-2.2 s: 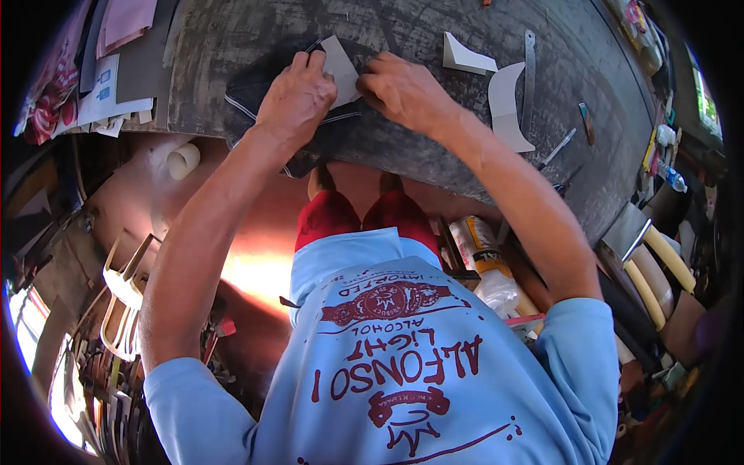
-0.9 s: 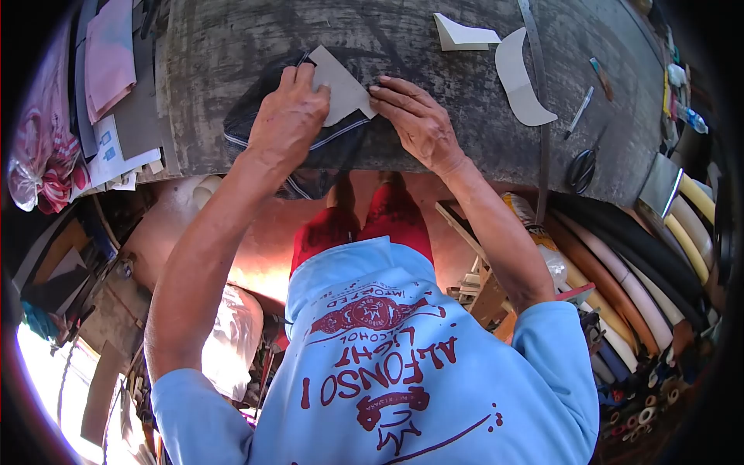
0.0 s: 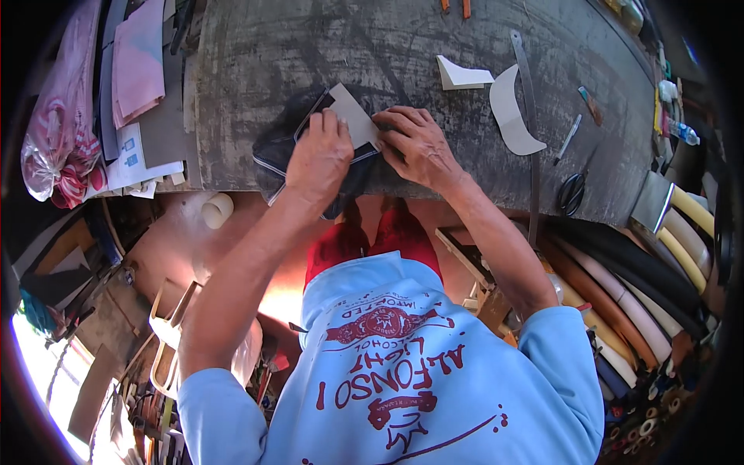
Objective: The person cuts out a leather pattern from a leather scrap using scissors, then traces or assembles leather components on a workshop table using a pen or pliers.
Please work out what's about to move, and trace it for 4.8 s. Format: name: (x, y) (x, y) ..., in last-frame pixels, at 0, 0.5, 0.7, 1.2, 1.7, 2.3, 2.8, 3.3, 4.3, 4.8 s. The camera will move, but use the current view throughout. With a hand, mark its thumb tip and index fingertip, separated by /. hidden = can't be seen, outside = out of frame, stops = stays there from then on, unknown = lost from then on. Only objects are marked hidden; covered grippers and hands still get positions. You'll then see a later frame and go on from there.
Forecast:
black mesh cap crown with white seams: (305, 149) (312, 153) (316, 150) (316, 160) (307, 167) stops
arch-shaped cardboard template with tabs: (351, 116) (337, 127) (338, 127) (350, 131) (360, 129) (367, 129) (365, 126) (366, 124) (360, 122) (343, 131)
knife with brown handle and teal end: (591, 106) (591, 106) (591, 106) (591, 106) (591, 106) (591, 106) (591, 106) (589, 101) (463, 130) (383, 192)
left hand: (330, 146)/(338, 121) (268, 103)/(284, 83) (289, 117)/(309, 106) (329, 130)/(338, 126) (333, 143)/(369, 135) (339, 140)/(371, 132) (339, 139)/(368, 130) (341, 140)/(364, 128) (338, 137)/(340, 131) (355, 125)/(356, 125)
right hand: (386, 144)/(382, 134) (370, 131)/(347, 115) (371, 131)/(344, 115) (380, 139)/(370, 117) (388, 171)/(389, 151) (562, 148)/(576, 152) (593, 123)/(598, 120) (595, 113)/(598, 106) (460, 142)/(457, 122) (381, 175)/(383, 166)

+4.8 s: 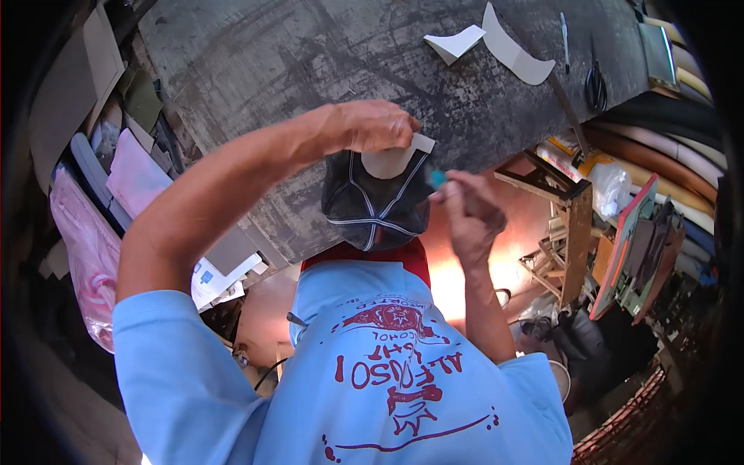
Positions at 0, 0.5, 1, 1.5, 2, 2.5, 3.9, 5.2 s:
arch-shaped cardboard template with tabs: (391, 156) (394, 149) (400, 149) (402, 146) (418, 147) stops
knife with brown handle and teal end: (459, 193) (390, 171) (387, 163) (384, 160) (388, 160) (384, 166) (385, 170) (388, 180)
left hand: (398, 145)/(397, 143) (391, 143)/(398, 137) (391, 140)/(402, 140) (397, 138)/(406, 138) (406, 140)/(417, 140) (409, 140)/(415, 140) (397, 140)/(413, 137) (390, 148)/(402, 140)
right hand: (451, 181)/(447, 172) (379, 164)/(379, 152) (373, 158)/(375, 146) (368, 158)/(373, 148) (366, 151)/(369, 144) (363, 157)/(365, 144) (360, 169)/(365, 158) (367, 180)/(372, 180)

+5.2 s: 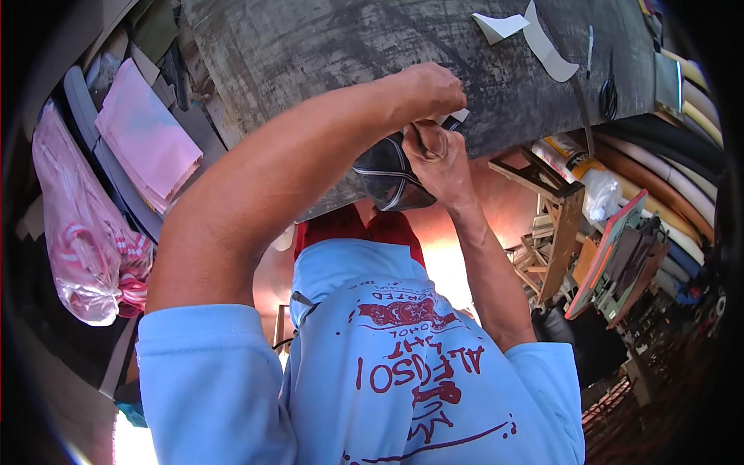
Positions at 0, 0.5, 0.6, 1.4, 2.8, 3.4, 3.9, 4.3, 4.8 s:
arch-shaped cardboard template with tabs: (457, 116) (450, 114) (450, 114) (447, 112) (437, 110) (436, 109) (432, 107) (431, 106) (427, 102)
knife with brown handle and teal end: (428, 137) (431, 137) (431, 136) (435, 140) (435, 140) (441, 140) (442, 135) stops
left hand: (427, 109)/(439, 104) (418, 108)/(432, 98) (418, 109)/(433, 98) (419, 107)/(430, 98) (421, 107)/(424, 99) (423, 113)/(424, 104) (422, 109)/(419, 102) stops
right hand: (407, 134)/(413, 134) (409, 134)/(411, 132) (410, 135)/(411, 132) (414, 142)/(415, 140) (418, 147)/(414, 143) (425, 149)/(424, 146) (426, 150)/(427, 146) (432, 151)/(429, 149) (434, 151)/(428, 150)

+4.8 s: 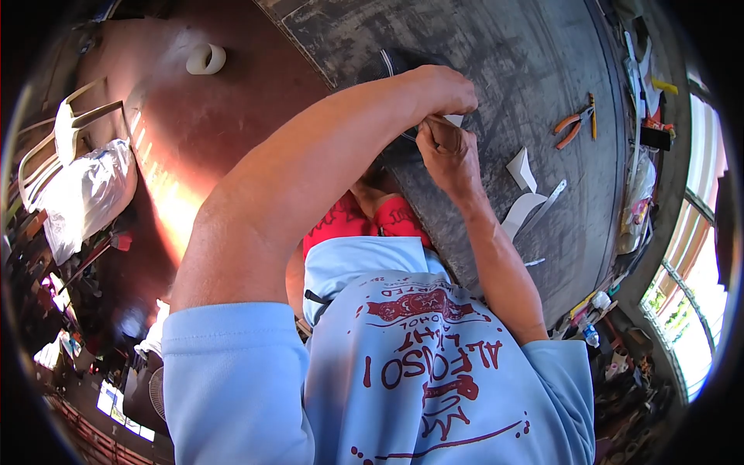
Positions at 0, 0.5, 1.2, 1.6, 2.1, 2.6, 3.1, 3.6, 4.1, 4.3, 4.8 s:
arch-shaped cardboard template with tabs: (453, 120) (453, 118) (454, 119) (451, 128) (448, 140) (444, 151) (444, 151) (445, 150) (454, 121) stops
knife with brown handle and teal end: (445, 135) (450, 137) (449, 138) (452, 136) (452, 139) (456, 141) (458, 144) (465, 147) (465, 150) stops
left hand: (449, 112)/(451, 109) (447, 113)/(447, 110) (447, 114)/(448, 112) (447, 115)/(448, 112) (443, 116)/(445, 111) (443, 114)/(446, 110) (449, 114)/(448, 112) (448, 122)/(449, 117) (440, 124)/(442, 112) stops
right hand: (424, 131)/(424, 125) (428, 136)/(425, 131) (432, 142)/(423, 130) (433, 142)/(423, 130) (436, 144)/(424, 131) (442, 147)/(430, 135) (445, 147)/(431, 137) (453, 153)/(444, 145) (453, 154)/(461, 149) (453, 155)/(454, 149) (457, 156)/(450, 148)

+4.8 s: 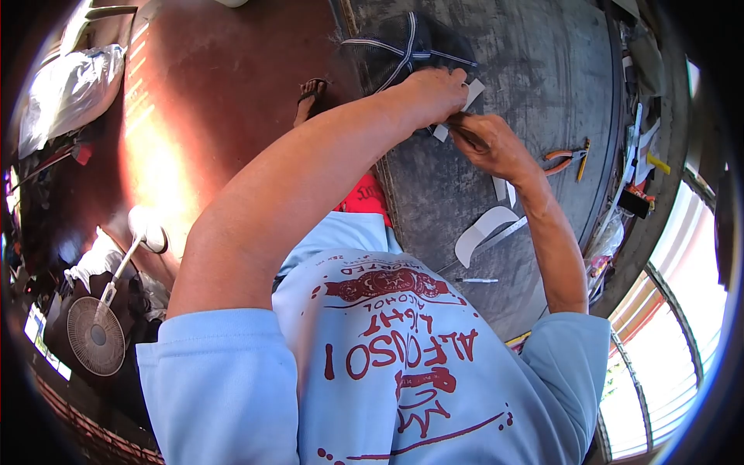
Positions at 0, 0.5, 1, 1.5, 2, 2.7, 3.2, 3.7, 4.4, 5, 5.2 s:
black mesh cap crown with white seams: (407, 58) (407, 58) (407, 58) (416, 65) (502, 73) (530, 17) (550, 63) (595, 79) (556, 67) (490, 5) (490, 11)
arch-shaped cardboard template with tabs: (458, 107) (460, 105) (447, 99) (515, 230) (505, 258) stops
knife with brown handle and teal end: (467, 135) (477, 131) (496, 88) (543, 260) (500, 282) stops
left hand: (444, 105)/(452, 95) (443, 109)/(449, 97) (421, 143)/(448, 120) (391, 77)/(414, 12) (489, 74)/(570, 17) outside outside (592, 29)/(598, 46) (584, 43)/(595, 53) outside/(482, 5) (458, 2)/(465, 14)
right hand: (455, 135)/(451, 126) (468, 139)/(465, 132) (477, 102)/(500, 92) (529, 250)/(532, 248) (526, 235)/(533, 223) (605, 37)/outside (617, 92)/(602, 58) (628, 153)/(634, 129) (584, 188)/(573, 142) (439, 99)/(485, 103) (445, 104)/(470, 97)

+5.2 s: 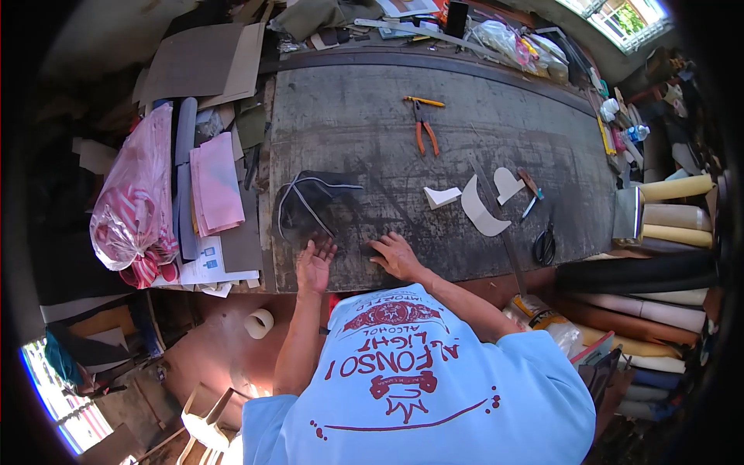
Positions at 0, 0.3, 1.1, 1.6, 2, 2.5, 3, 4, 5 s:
arch-shaped cardboard template with tabs: (508, 185) (508, 185) (508, 185) (508, 185) (508, 185) (508, 185) (507, 180) (605, 153) (605, 153)
folded pointed cardboard template: (441, 196) (441, 196) (441, 196) (441, 196) (445, 202) (434, 210) (429, 211) (415, 207) (415, 208)
small black mesh cutout: (374, 248) (423, 230) (435, 233) (502, 214) (481, 212) (536, 206) hidden hidden hidden
left hand: (309, 243)/(316, 235) (315, 244)/(322, 238) (323, 249)/(326, 242) (400, 232)/(401, 222) (436, 214)/(439, 203) (431, 225)/(433, 206) (428, 228)/(423, 209) (423, 215)/(414, 220) (423, 215)/(416, 221)
right hand: (376, 258)/(372, 240) (425, 233)/(419, 228) (435, 231)/(435, 236) (499, 216)/(508, 207) (487, 219)/(491, 209) (536, 207)/(534, 203) (510, 190)/(521, 171) (591, 174)/(587, 174) (490, 217)/(491, 212)

